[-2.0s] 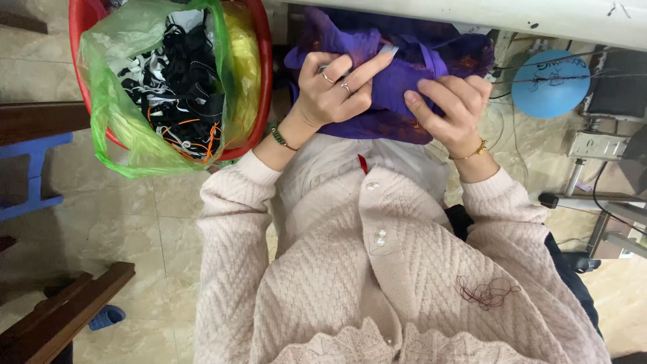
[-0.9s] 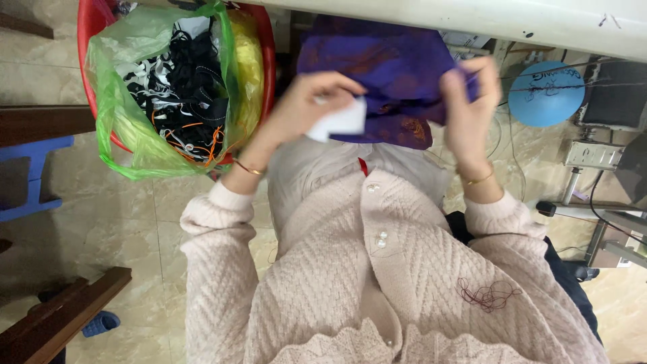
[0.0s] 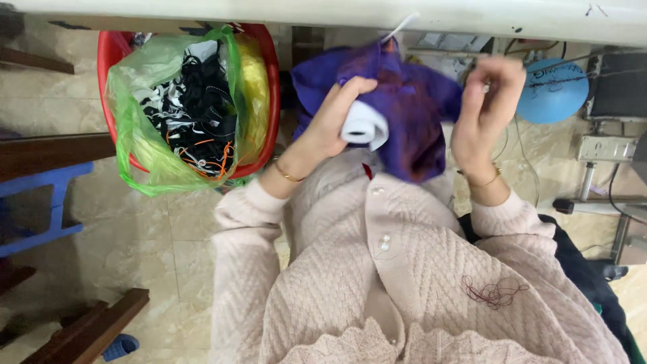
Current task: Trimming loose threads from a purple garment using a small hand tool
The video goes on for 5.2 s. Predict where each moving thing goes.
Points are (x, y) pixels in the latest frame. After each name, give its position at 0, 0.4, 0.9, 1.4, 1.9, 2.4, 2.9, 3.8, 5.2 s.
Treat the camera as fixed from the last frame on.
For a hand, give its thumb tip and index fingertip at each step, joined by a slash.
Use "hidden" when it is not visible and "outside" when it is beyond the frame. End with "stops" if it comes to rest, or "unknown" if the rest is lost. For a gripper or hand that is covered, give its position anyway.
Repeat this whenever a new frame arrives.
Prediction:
purple patterned garment: (389, 106) (374, 88) (372, 89) (445, 117) (395, 92) (386, 90) (385, 91) (380, 94) (356, 90)
roll of white fabric tape: (364, 125) (407, 112) (487, 103) (571, 192) (486, 108) (465, 96) (454, 83) (437, 80) (376, 104)
left hand: (374, 84)/(370, 90) (397, 91)/(400, 84) (426, 85)/(431, 78) (421, 101)/(423, 104) (410, 80)/(417, 81) (414, 75)/(411, 81) (417, 87)/(427, 81) (403, 74)/(390, 77) (313, 96)/(298, 107)
right hand: (482, 79)/(475, 70) (399, 121)/(412, 107) (508, 84)/(509, 82) (590, 183)/(556, 157) (480, 101)/(481, 54) (462, 90)/(473, 85) (437, 78)/(437, 64) (425, 75)/(441, 79) (398, 113)/(402, 102)

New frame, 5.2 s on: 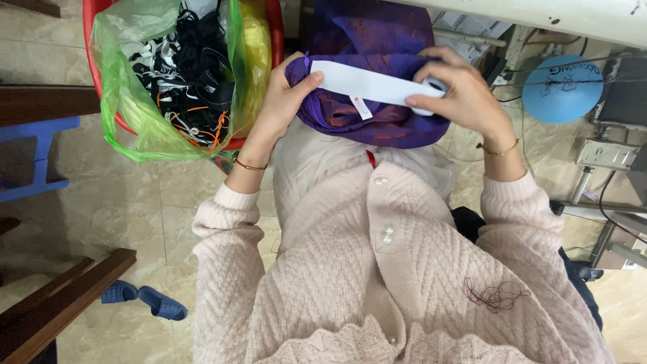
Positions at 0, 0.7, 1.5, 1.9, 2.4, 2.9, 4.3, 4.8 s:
roll of white fabric tape: (389, 89) (385, 88) (388, 86) (391, 57) (388, 44) (379, 40) (400, 50) (393, 74)
left hand: (322, 72)/(304, 83) (313, 74)/(299, 82) (310, 72)/(302, 77) (305, 65)/(296, 74) (300, 64)/(296, 68) (294, 60)/(292, 59) (310, 55)/(305, 60) (308, 67)/(310, 71)
right hand: (411, 101)/(417, 89) (414, 106)/(413, 92) (424, 88)/(432, 87) (426, 49)/(439, 46) (427, 25)/(431, 27) (417, 25)/(420, 12) (441, 41)/(447, 39) (452, 53)/(466, 51)

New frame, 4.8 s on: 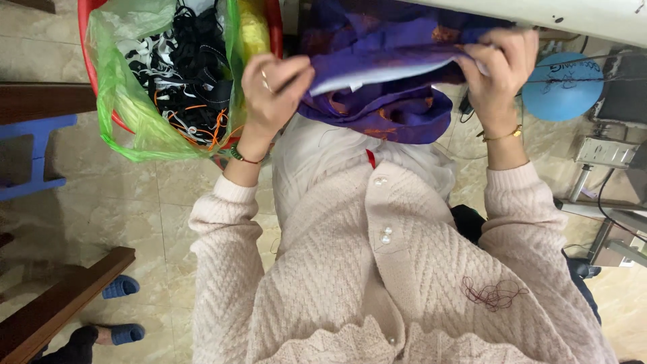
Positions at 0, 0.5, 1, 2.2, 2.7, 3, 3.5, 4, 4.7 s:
roll of white fabric tape: (394, 73) (497, 73) (390, 79) (460, 121) (446, 76) (442, 83) (449, 72) stops
left hand: (307, 66)/(310, 70) (316, 89)/(314, 99) (318, 63)/(312, 54) (417, 73)/(423, 82) (423, 78)/(429, 68) (416, 60)/(430, 58) (414, 48)/(433, 45) (412, 52)/(428, 48) (411, 51)/(434, 47)
right hand: (454, 52)/(468, 49) (504, 57)/(487, 56) (422, 85)/(427, 85) (515, 115)/(497, 119) (467, 85)/(479, 75) (460, 90)/(466, 75) (469, 75)/(474, 63) (458, 84)/(458, 66) (457, 80)/(447, 65)

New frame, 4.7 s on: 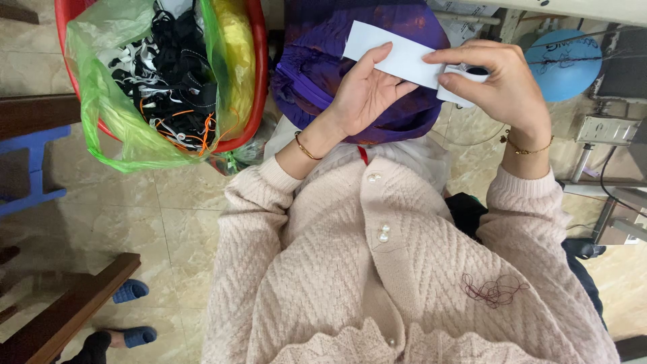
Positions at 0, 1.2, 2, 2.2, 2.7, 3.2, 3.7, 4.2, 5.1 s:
roll of white fabric tape: (425, 66) (417, 68) (414, 70) (408, 74) (407, 83) (405, 72) (402, 68) (403, 70) (414, 70)
left hand: (389, 47)/(413, 40) (378, 42)/(412, 40) (384, 50)/(407, 48) (383, 59)/(405, 52) (379, 68)/(400, 59) (373, 55)/(397, 45) (359, 40)/(395, 35) (348, 39)/(393, 37) (372, 50)/(390, 39)
right hand: (439, 73)/(427, 59) (435, 78)/(425, 64) (434, 79)/(425, 67) (431, 81)/(422, 70) (425, 87)/(419, 81) (424, 85)/(418, 69) (426, 82)/(420, 65) (420, 84)/(416, 69) (436, 77)/(434, 60)

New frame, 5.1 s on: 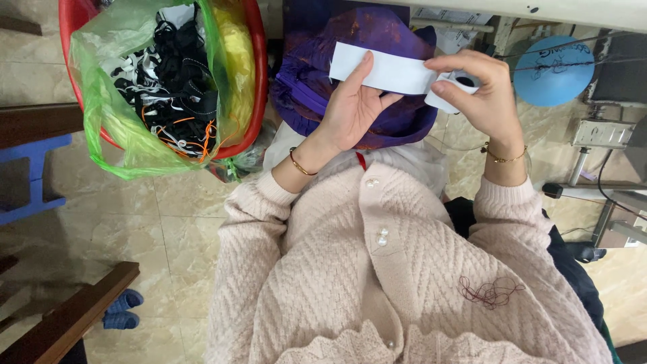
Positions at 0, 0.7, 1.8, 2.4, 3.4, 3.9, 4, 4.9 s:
purple patterned garment: (354, 77) (352, 74) (346, 75) (357, 85) (400, 109) (379, 83) stops
roll of white fabric tape: (409, 76) (403, 72) (414, 78) (442, 159) (533, 116) (485, 56) (494, 49) (443, 148)
left hand: (369, 56)/(386, 46) (360, 51)/(390, 41) (359, 58)/(372, 66) (408, 145)/(404, 151) (396, 131)/(394, 141) (396, 74)/(406, 83) (398, 70)/(409, 78) (417, 64)/(407, 75)
right hand: (431, 82)/(428, 66) (421, 86)/(416, 64) (423, 88)/(432, 46) (443, 192)/(468, 159) (560, 149)/(556, 157) (494, 63)/(493, 72) (509, 52)/(503, 46) (448, 163)/(444, 163)

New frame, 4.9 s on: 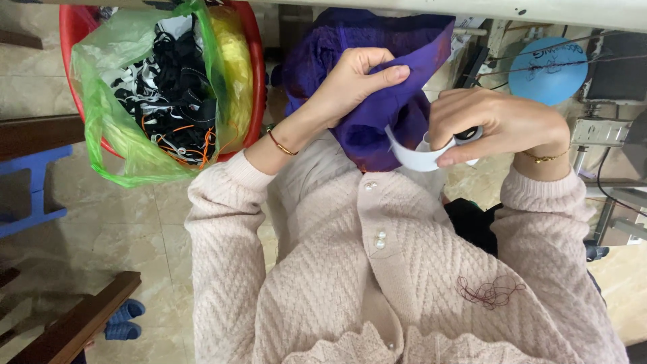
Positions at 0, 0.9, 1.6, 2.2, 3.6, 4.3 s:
purple patterned garment: (372, 91) (367, 92) (366, 92) (365, 93) (367, 93) (375, 76)
roll of white fabric tape: (435, 152) (426, 88) (426, 73) (424, 72) (423, 73) hidden
left hand: (408, 71)/(399, 81) (406, 71)/(408, 84) (401, 77)/(391, 80) (396, 68)/(389, 81) (391, 67)/(394, 72) (390, 99)/(374, 78)
right hand: (440, 166)/(436, 166) (419, 84)/(446, 81) (418, 63)/(421, 70) (418, 67)/(420, 65) (418, 68)/(417, 68) (445, 58)/(441, 62)

